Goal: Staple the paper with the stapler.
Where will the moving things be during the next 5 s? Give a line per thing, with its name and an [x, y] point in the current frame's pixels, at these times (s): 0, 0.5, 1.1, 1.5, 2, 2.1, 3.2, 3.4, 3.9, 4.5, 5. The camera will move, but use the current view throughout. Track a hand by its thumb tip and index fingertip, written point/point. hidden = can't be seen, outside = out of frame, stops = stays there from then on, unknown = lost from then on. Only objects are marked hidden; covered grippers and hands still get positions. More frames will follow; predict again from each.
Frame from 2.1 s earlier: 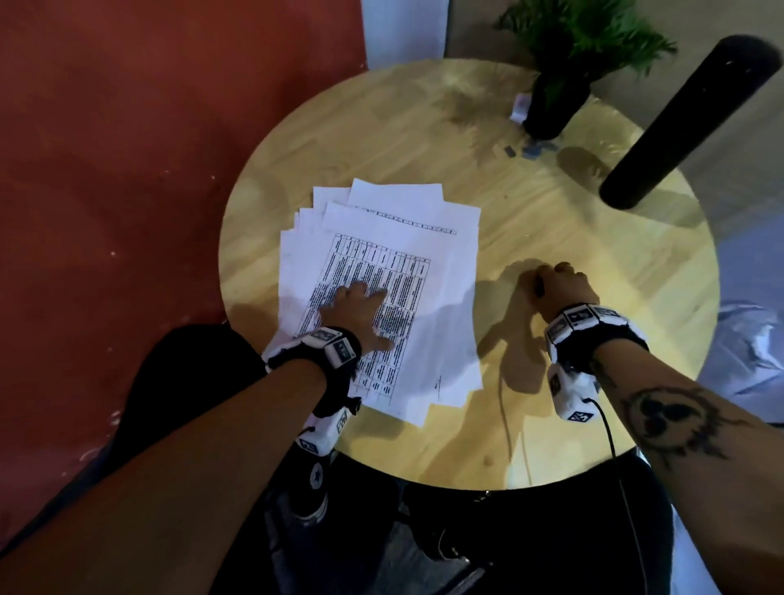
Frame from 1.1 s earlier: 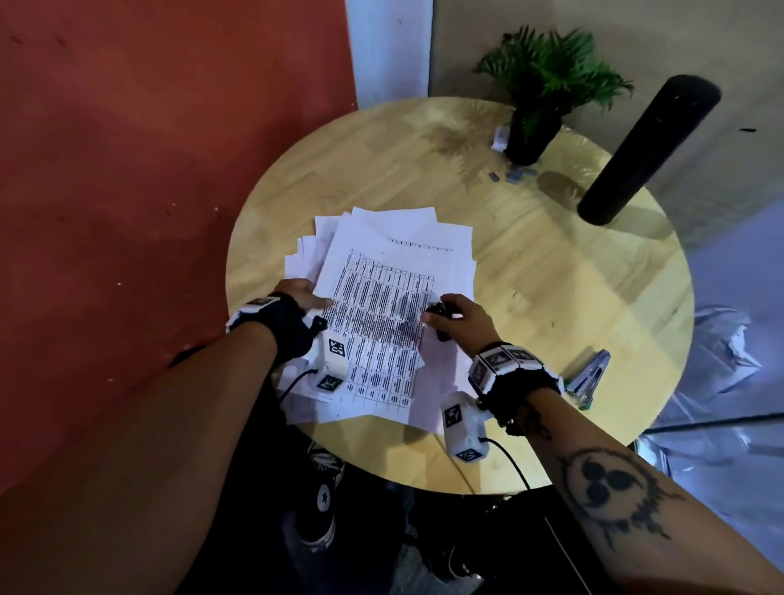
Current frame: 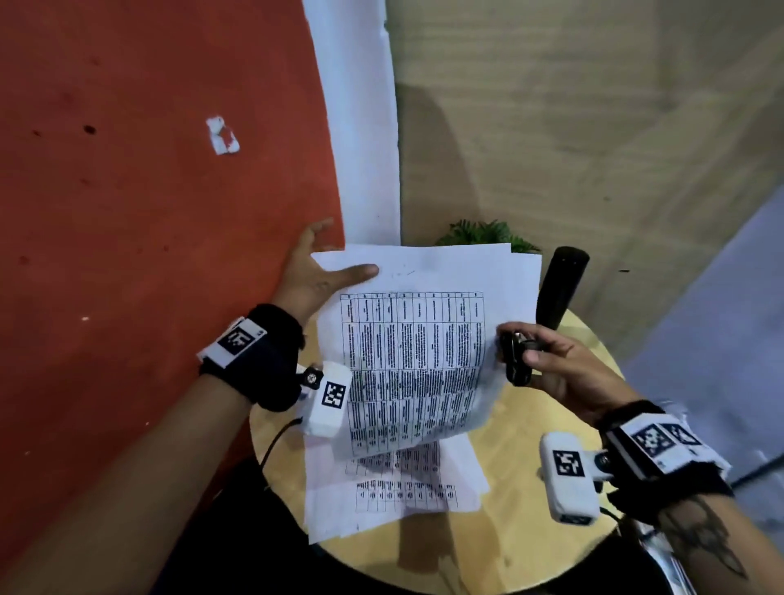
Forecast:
small black stapler-like tool: [517, 357] [523, 363] [527, 378] [565, 348] [458, 310] [455, 304] [456, 310] [457, 309] [471, 301] [481, 300] [511, 296]
set of printed sheets: [416, 347] [425, 352] [431, 347] [411, 358] [427, 410] [436, 412] [452, 414] [450, 412] [462, 400] [475, 385] [437, 364]
left hand: [371, 264]/[332, 222] [407, 306]/[396, 286] [428, 289]/[415, 291] [406, 294]/[405, 291] [432, 305]/[418, 301] [436, 301]/[430, 302] [444, 316]/[442, 304] [442, 312]/[442, 302] [445, 301]/[452, 289] [446, 299]/[455, 299] [439, 294]/[433, 293]
right hand: [536, 368]/[502, 330] [540, 385]/[509, 334] [544, 397]/[513, 344] [552, 319]/[549, 317] [441, 329]/[440, 285] [442, 324]/[436, 277] [455, 317]/[449, 298] [451, 316]/[452, 299] [445, 314]/[447, 286] [447, 316]/[456, 282] [476, 309]/[488, 285]

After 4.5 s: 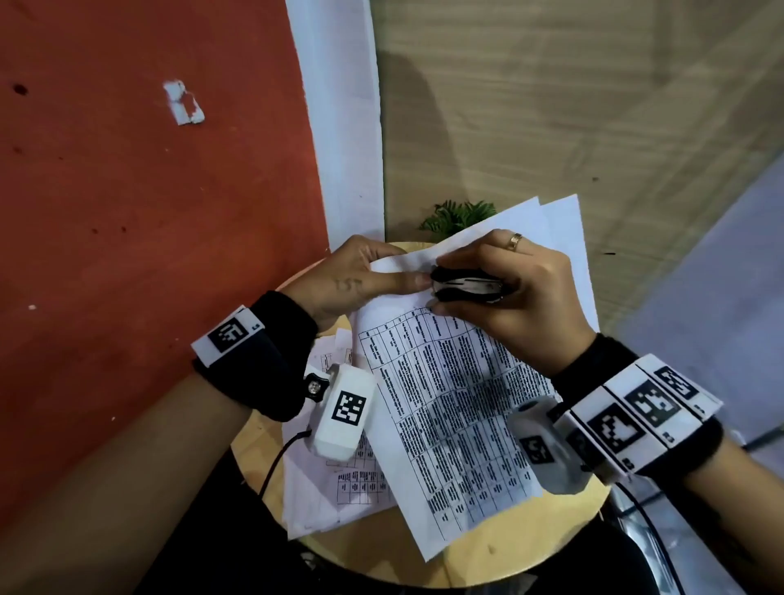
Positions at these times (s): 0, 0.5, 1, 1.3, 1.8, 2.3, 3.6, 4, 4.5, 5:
small black stapler-like tool: [467, 285] [499, 280] [484, 297] [466, 290] [476, 299] [455, 290] [449, 292] [462, 290] [455, 296] [453, 298]
set of printed sheets: [459, 380] [418, 356] [383, 348] [385, 349] [404, 342] [401, 363] [404, 390] [411, 388] [412, 394] [409, 409]
left hand: [429, 283]/[439, 283] [421, 278]/[414, 277] [415, 291]/[407, 283] [399, 289]/[400, 286] [434, 285]/[411, 285] [438, 284]/[417, 294] [420, 309]/[425, 299] [432, 308]/[433, 302] [431, 312]/[434, 302] [429, 315]/[436, 301]
right hand: [430, 302]/[440, 264] [461, 294]/[475, 268] [457, 331]/[457, 282] [449, 328]/[436, 282] [443, 341]/[442, 288] [440, 298]/[434, 263] [430, 313]/[428, 274] [438, 310]/[434, 266] [439, 314]/[429, 278] [439, 316]/[432, 284]

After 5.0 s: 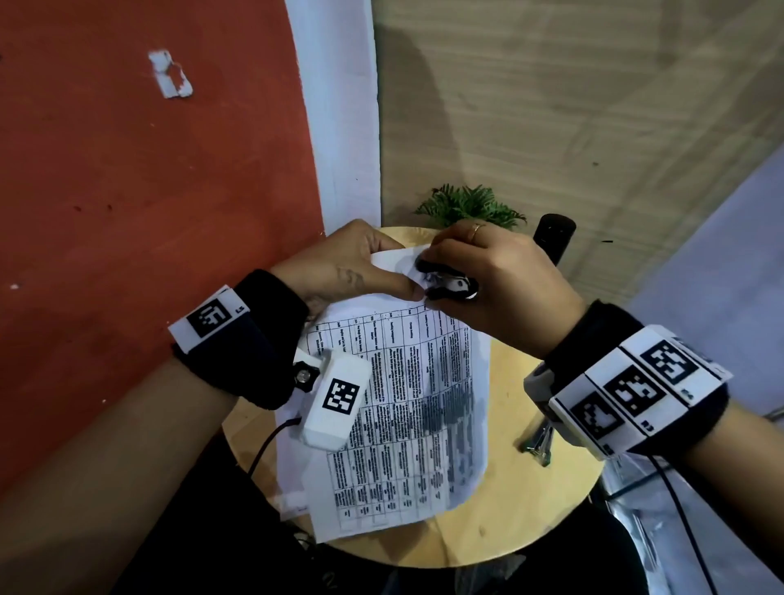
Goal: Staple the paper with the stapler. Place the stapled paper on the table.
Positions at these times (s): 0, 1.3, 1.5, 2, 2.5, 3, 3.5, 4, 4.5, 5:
small black stapler-like tool: [448, 281] [509, 251] [520, 320] [464, 320] [441, 329] [423, 344] [444, 425] [451, 426] [461, 427] [460, 428]
set of printed sheets: [402, 393] [415, 346] [373, 324] [384, 324] [371, 324] [342, 359] [354, 412] [313, 379] [287, 372] [273, 372]
left hand: [424, 297]/[431, 283] [406, 256]/[397, 272] [378, 252]/[365, 265] [373, 264]/[359, 270] [359, 259]/[353, 263] [321, 340]/[300, 335] [320, 398]/[308, 398] [281, 365]/[263, 364] [262, 358]/[219, 340] [309, 411]/[296, 372]
right hand: [434, 299]/[427, 266] [483, 256]/[496, 245] [494, 332]/[507, 317] [450, 359]/[443, 315] [423, 357]/[416, 326] [410, 355]/[407, 342] [421, 433]/[431, 423] [427, 434]/[437, 424] [438, 433]/[447, 425] [434, 432]/[445, 426]

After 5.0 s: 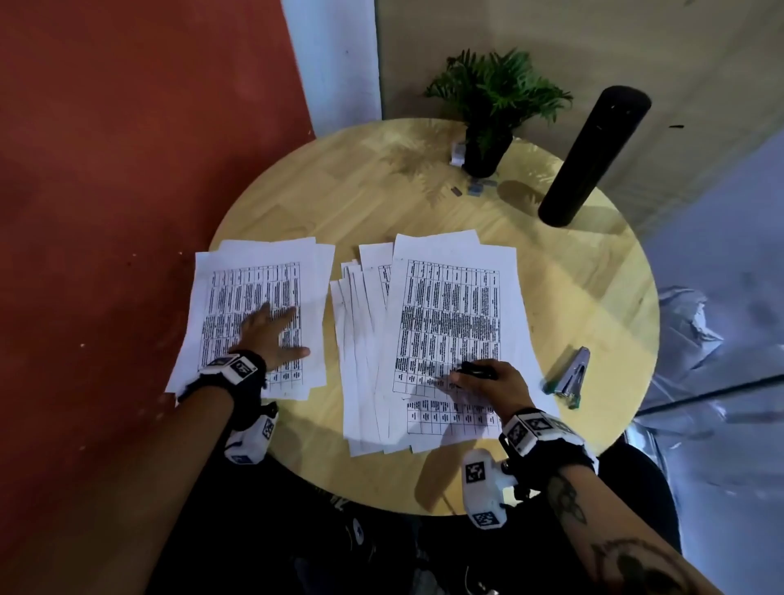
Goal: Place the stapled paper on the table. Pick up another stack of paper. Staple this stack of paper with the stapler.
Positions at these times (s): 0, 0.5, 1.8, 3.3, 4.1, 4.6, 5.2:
small black stapler-like tool: [477, 369] [478, 369] [620, 186] [553, 150] [530, 190] [529, 190] [586, 163]
set of printed sheets: [251, 319] outside stops
set of printed sheets: [448, 321] [448, 321] [467, 234] [458, 381] [453, 437] [455, 426] [476, 429]
left hand: [305, 351]/[288, 308] [416, 308]/[381, 286] [383, 235]/[386, 211] [514, 117]/[449, 134] [557, 167]/[482, 184] [472, 205]/[494, 178] [486, 168]/[514, 141]
right hand: [447, 376]/[459, 366] [452, 372]/[461, 363] [637, 218]/[588, 166] [504, 191]/[521, 53] [498, 213]/[492, 133] [495, 202]/[509, 153] [472, 199]/[514, 102]

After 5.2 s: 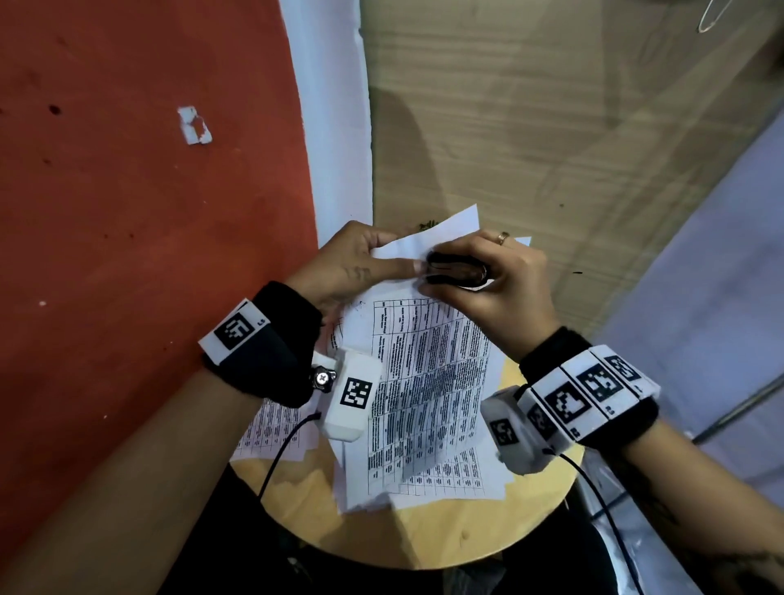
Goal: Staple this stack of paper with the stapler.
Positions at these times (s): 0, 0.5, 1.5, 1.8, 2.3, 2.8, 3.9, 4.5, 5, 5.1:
small black stapler-like tool: [457, 271] [463, 275] [468, 264] [472, 269] [467, 274] [448, 270] [430, 275] [443, 278] [459, 269] [460, 268]
set of printed sheets: [423, 368] [421, 330] [393, 324] [392, 325] [394, 325] [412, 367] [401, 373] [404, 374] [419, 363] [421, 363]
left hand: [425, 272]/[432, 263] [447, 256]/[432, 269] [389, 284]/[384, 276] [387, 271]/[380, 264] [415, 272]/[395, 269] [427, 267]/[401, 273] [430, 269]/[396, 281] [427, 279]/[426, 274] [422, 272]/[435, 260] [426, 269]/[436, 260]
right hand: [420, 281]/[433, 252] [431, 278]/[445, 263] [440, 297]/[440, 256] [450, 310]/[448, 260] [442, 310]/[441, 267] [431, 285]/[433, 241] [429, 281]/[425, 262] [425, 281]/[429, 265] [425, 282]/[435, 252] [425, 278]/[439, 251]

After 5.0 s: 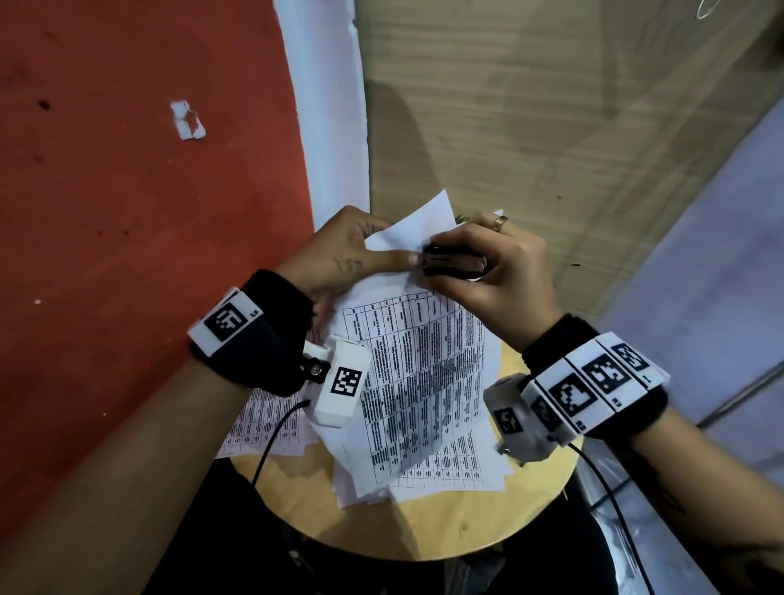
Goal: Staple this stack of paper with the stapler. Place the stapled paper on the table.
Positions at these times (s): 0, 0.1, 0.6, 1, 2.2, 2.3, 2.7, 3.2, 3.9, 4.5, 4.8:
small black stapler-like tool: [454, 261] [456, 260] [491, 283] [472, 310] [435, 409] [440, 416] [451, 429] [450, 433] [480, 390] [494, 322] [516, 321]
set of printed sheets: [414, 356] [415, 356] [405, 336] [410, 317] [276, 367] [273, 377] [270, 394] [271, 382] stops
set of printed sheets: [451, 466] [451, 466] [451, 466] [451, 466] [451, 466] [451, 466] [451, 466] [451, 466] [439, 329] [438, 293] [453, 322]
left hand: [418, 265]/[431, 252] [422, 262]/[431, 252] [406, 245]/[392, 247] [376, 265]/[380, 261] [240, 353]/[234, 344] [244, 364]/[233, 357] [238, 373]/[212, 355] [393, 394]/[375, 399] [406, 374]/[392, 382] [374, 294]/[350, 288] [409, 289]/[398, 248]
right hand: [421, 275]/[430, 245] [420, 271]/[434, 243] [461, 293]/[477, 276] [459, 339]/[452, 304] [413, 411]/[424, 407] [419, 415]/[425, 419] [433, 428]/[438, 432] [434, 427]/[443, 431] [468, 390]/[474, 386] [513, 335]/[494, 312] [539, 347]/[515, 309]

